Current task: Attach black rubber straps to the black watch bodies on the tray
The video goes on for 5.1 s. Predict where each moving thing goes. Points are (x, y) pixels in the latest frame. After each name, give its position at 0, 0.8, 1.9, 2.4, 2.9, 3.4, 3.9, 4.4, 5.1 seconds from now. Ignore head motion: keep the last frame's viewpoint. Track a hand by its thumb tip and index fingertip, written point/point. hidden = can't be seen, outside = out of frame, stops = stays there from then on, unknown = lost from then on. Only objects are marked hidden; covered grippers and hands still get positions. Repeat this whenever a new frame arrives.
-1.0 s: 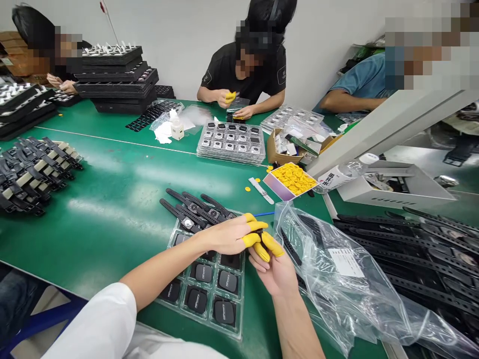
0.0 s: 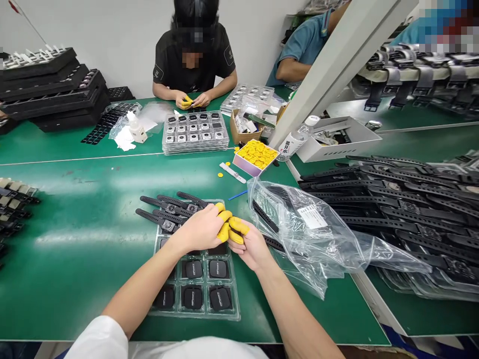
black watch body with buckle strap: (229, 229) (219, 237) (217, 245) stops
black watch body: (179, 252) (179, 252) hidden (205, 241) (206, 226) (203, 235) (204, 236) (201, 238) (203, 233)
black rubber strap: (265, 216) (265, 216) (263, 209) (284, 200) (218, 240) (217, 245) (219, 243) (215, 246) (218, 249)
left hand: (224, 228)/(228, 225) (189, 225)/(195, 228) (190, 244)/(187, 245) (206, 242)/(209, 237) (205, 232)/(214, 218) (203, 237)/(217, 225) (207, 240)/(219, 230) (204, 240)/(215, 238) (206, 240)/(214, 226)
right hand: (229, 220)/(234, 230) (237, 242)/(241, 251) (271, 217)/(271, 220) (273, 212)/(278, 198) (217, 234)/(213, 242) (211, 239)/(212, 246) (212, 237)/(217, 245) (208, 238)/(216, 246) (210, 235)/(212, 242)

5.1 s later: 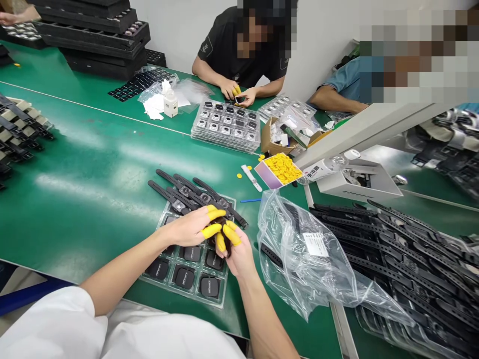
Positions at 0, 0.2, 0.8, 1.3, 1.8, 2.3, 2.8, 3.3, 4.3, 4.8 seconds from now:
black watch body: (220, 220) (225, 223) (221, 226) (220, 224) (220, 229) (213, 224) (197, 232) stops
black rubber strap: (226, 239) (228, 243) (216, 222) (214, 238) (211, 228) (208, 218) (190, 226) (212, 243) stops
black watch body: (167, 242) (167, 242) (167, 242) (167, 242) (167, 242) (167, 242) (167, 242) (167, 242) (191, 214) (201, 213)
black rubber strap: (272, 256) (272, 256) (272, 256) (272, 256) (272, 256) (272, 256) (272, 256) (274, 256) (283, 233) (234, 214)
left hand: (217, 227)/(227, 217) (222, 224)/(221, 219) (214, 224)/(230, 216) (213, 224)/(230, 218) (214, 230)/(224, 225) (190, 208)/(201, 204) (181, 215)/(182, 221) (169, 227)/(172, 225) (197, 218)/(198, 214) (211, 215)/(205, 215)
right hand: (224, 224)/(221, 231) (226, 224)/(219, 228) (220, 228)/(217, 231) (222, 228)/(221, 233) (220, 227)/(223, 235) (221, 231)/(217, 232) (217, 246)/(214, 246) (279, 258)/(272, 254) (307, 241)/(299, 231) (240, 242)/(245, 241)

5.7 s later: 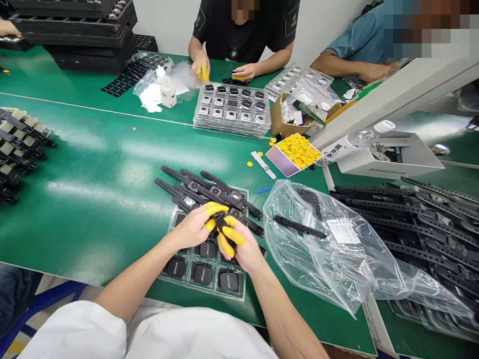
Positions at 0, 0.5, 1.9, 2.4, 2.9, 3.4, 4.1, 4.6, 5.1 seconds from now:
black watch body: (217, 215) (220, 215) (230, 228) (218, 225) (220, 224) (219, 230) (220, 223) (185, 226) (186, 224)
black rubber strap: (223, 226) (225, 223) (187, 207) (211, 247) (216, 247) (215, 253) (211, 241) (200, 232) (164, 204)
left hand: (211, 220)/(230, 210) (214, 220)/(228, 208) (179, 181)/(173, 179) (207, 226)/(230, 217) (215, 227)/(230, 217) (214, 232)/(230, 220) (212, 227)/(226, 210) (163, 215)/(171, 218) (198, 235)/(198, 236)
right hand: (224, 225)/(221, 228) (226, 221)/(228, 230) (220, 231)/(223, 231) (216, 229)/(218, 235) (222, 225)/(224, 232) (223, 228)/(224, 235) (224, 226)/(222, 232) (211, 235)/(208, 234) (286, 220)/(288, 209)

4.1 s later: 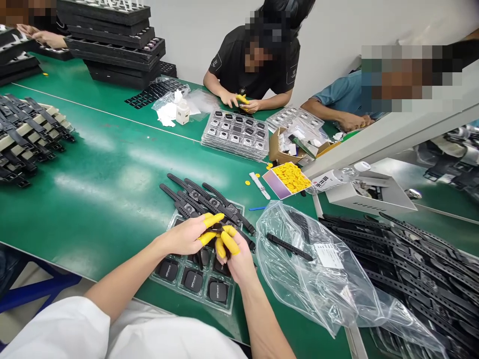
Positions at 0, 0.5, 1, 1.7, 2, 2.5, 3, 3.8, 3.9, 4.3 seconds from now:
black watch body: (218, 228) (183, 228) (186, 226) (189, 223) (189, 223) hidden hidden hidden hidden hidden
black rubber strap: (207, 244) (197, 238) (170, 206) stops
black watch body: (224, 264) (224, 264) (224, 264) (233, 261) (244, 252) (257, 209) (254, 207) (262, 213) (258, 216) (259, 216)
black rubber strap: (289, 246) (289, 246) (286, 243) (278, 229) (305, 226) (276, 229) (275, 230) (268, 231) stops
left hand: (210, 232)/(224, 219) (165, 216)/(171, 220) (195, 238)/(195, 240) (224, 264)/(220, 261) (237, 251)/(234, 247) (245, 213)/(266, 211) (241, 211)/(264, 208) (251, 214)/(264, 209) (251, 217)/(258, 215) (249, 217)/(255, 217)
right hand: (221, 232)/(218, 238) (206, 242)/(203, 241) (277, 236)/(280, 227) (277, 231)/(271, 227) (297, 223)/(291, 217) (271, 218)/(259, 220) stops

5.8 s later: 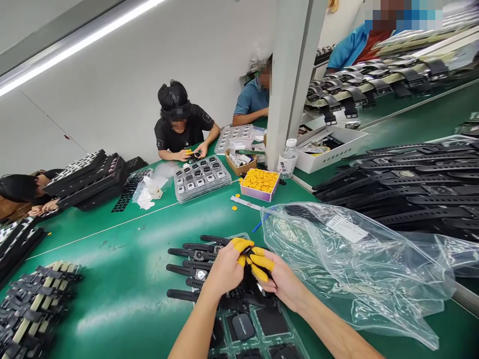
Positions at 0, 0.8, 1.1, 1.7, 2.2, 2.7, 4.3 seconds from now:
black watch body: (246, 253) (249, 255) (244, 253) (255, 295) (267, 312) stops
black rubber strap: (251, 271) (254, 274) (256, 258) (277, 304) (296, 328) (304, 325) (304, 325)
clear plastic bag: (348, 259) (348, 259) (348, 259) (348, 259) (348, 259) (351, 250) (346, 248)
left hand: (239, 257)/(255, 244) (246, 259)/(257, 250) (232, 260)/(244, 240) (230, 288)/(235, 291) (242, 305)/(245, 304) (232, 298)/(236, 298) (249, 281)/(248, 262)
right hand: (249, 255)/(251, 261) (250, 253)/(252, 262) (247, 261)/(247, 265) (292, 309)/(298, 321) (313, 318)/(317, 322) (277, 232)/(294, 224) (297, 218)/(284, 219)

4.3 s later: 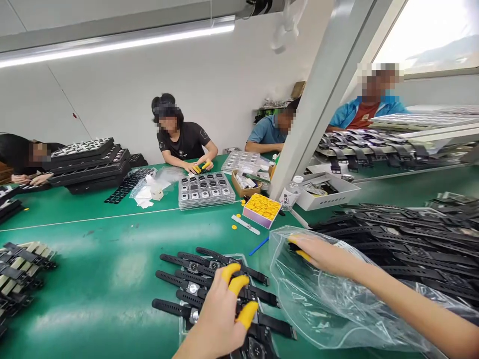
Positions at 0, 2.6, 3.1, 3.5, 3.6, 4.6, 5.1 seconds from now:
clear plastic bag: (344, 289) hidden outside outside outside hidden hidden
bunch of black straps: (299, 255) hidden (311, 275) stops
black watch body: (232, 341) (232, 341) (232, 341) (232, 341) (232, 341) (234, 358) (238, 331)
black rubber strap: hidden hidden hidden hidden hidden (334, 297) outside
left hand: (250, 303)/(252, 283) outside/(452, 322) (315, 319)/(325, 302) unknown
right hand: (298, 250)/(285, 248) outside outside outside outside (327, 291)/(328, 286) (244, 349)/(239, 354)

